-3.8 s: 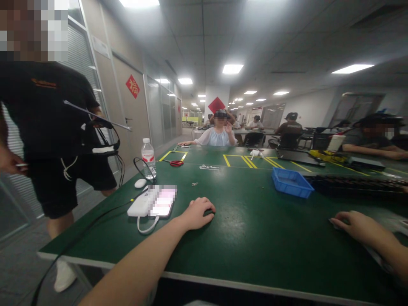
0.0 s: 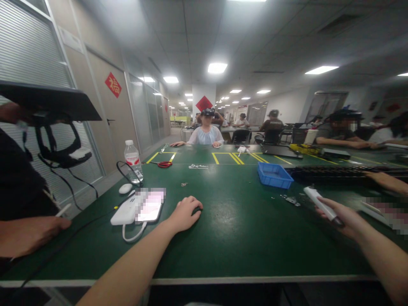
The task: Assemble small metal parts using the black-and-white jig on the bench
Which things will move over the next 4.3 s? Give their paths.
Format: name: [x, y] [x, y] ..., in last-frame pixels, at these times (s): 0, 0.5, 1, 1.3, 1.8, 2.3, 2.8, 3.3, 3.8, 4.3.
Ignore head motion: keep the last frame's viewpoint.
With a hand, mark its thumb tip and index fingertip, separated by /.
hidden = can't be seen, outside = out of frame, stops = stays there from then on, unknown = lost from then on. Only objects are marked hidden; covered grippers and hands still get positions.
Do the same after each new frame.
black-and-white jig: hidden hidden hidden [225, 213] [210, 221] stops
left hand: [199, 213]/[202, 210] [199, 213]/[202, 210] [199, 213]/[202, 211] [203, 211]/[208, 203] [211, 215]/[212, 204] [212, 215]/[215, 202] [147, 220]/[142, 224] [149, 222]/[140, 230] [155, 219]/[150, 221] [212, 205]/[209, 195]

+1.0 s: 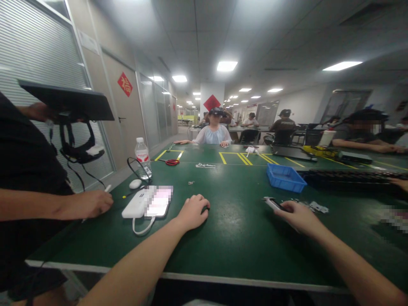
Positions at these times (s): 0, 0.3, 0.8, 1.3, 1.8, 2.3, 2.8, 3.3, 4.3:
black-and-white jig: hidden [233, 213] [219, 219] stops
bunch of flat metal plates: [316, 207] [316, 207] [316, 207] [304, 205] hidden hidden hidden hidden hidden
left hand: [206, 211]/[209, 210] [210, 210]/[216, 202] [218, 214]/[219, 203] [219, 214]/[222, 202] [157, 215]/[151, 219] [158, 217]/[149, 224] [164, 215]/[158, 216] [220, 205]/[217, 194] [221, 203]/[220, 199]

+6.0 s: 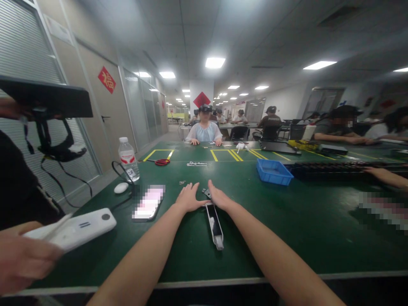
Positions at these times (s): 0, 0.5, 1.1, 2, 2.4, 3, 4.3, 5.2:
bunch of flat metal plates: [207, 193] [212, 200] [213, 200] [190, 200] [192, 198] hidden hidden hidden
left hand: [211, 202]/[198, 183] [212, 204]/[219, 191] [219, 204]/[222, 200] [194, 202]/[195, 198] [199, 201]/[201, 195] [201, 204]/[212, 202] [193, 201]/[193, 201] [194, 201]/[193, 201]
right hand: [209, 181]/[204, 185] [220, 181]/[213, 187] [224, 181]/[220, 185] [223, 197]/[219, 195] [211, 197]/[211, 199] [215, 195]/[213, 198] [207, 206]/[209, 206] [207, 206]/[209, 206]

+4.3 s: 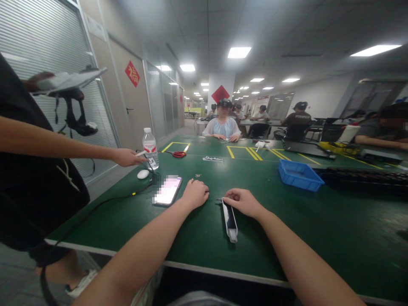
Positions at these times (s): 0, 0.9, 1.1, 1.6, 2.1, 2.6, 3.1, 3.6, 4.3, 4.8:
left hand: [209, 194]/[209, 194] [210, 193]/[209, 193] [212, 189]/[212, 190] [221, 192]/[221, 190] [224, 195]/[221, 186] [217, 200]/[222, 194] [211, 194]/[210, 184] [207, 190]/[206, 189] [218, 201]/[225, 199] [219, 199]/[222, 200]
right hand: [224, 200]/[225, 200] [224, 200]/[225, 200] [224, 199]/[226, 199] [226, 193]/[225, 191] [224, 196]/[222, 193] [234, 194]/[233, 193] [235, 200]/[235, 200] stops

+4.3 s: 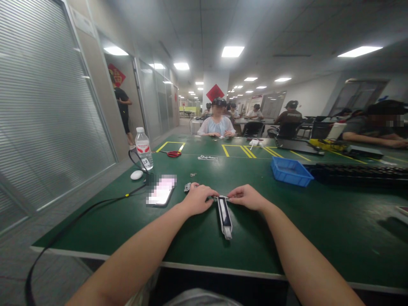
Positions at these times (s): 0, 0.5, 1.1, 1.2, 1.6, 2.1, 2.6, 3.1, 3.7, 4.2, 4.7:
small metal part: [228, 198] [228, 197] [227, 197] [228, 197] [227, 197] [227, 197] [228, 198] [228, 198] [229, 201] [231, 202] [235, 206]

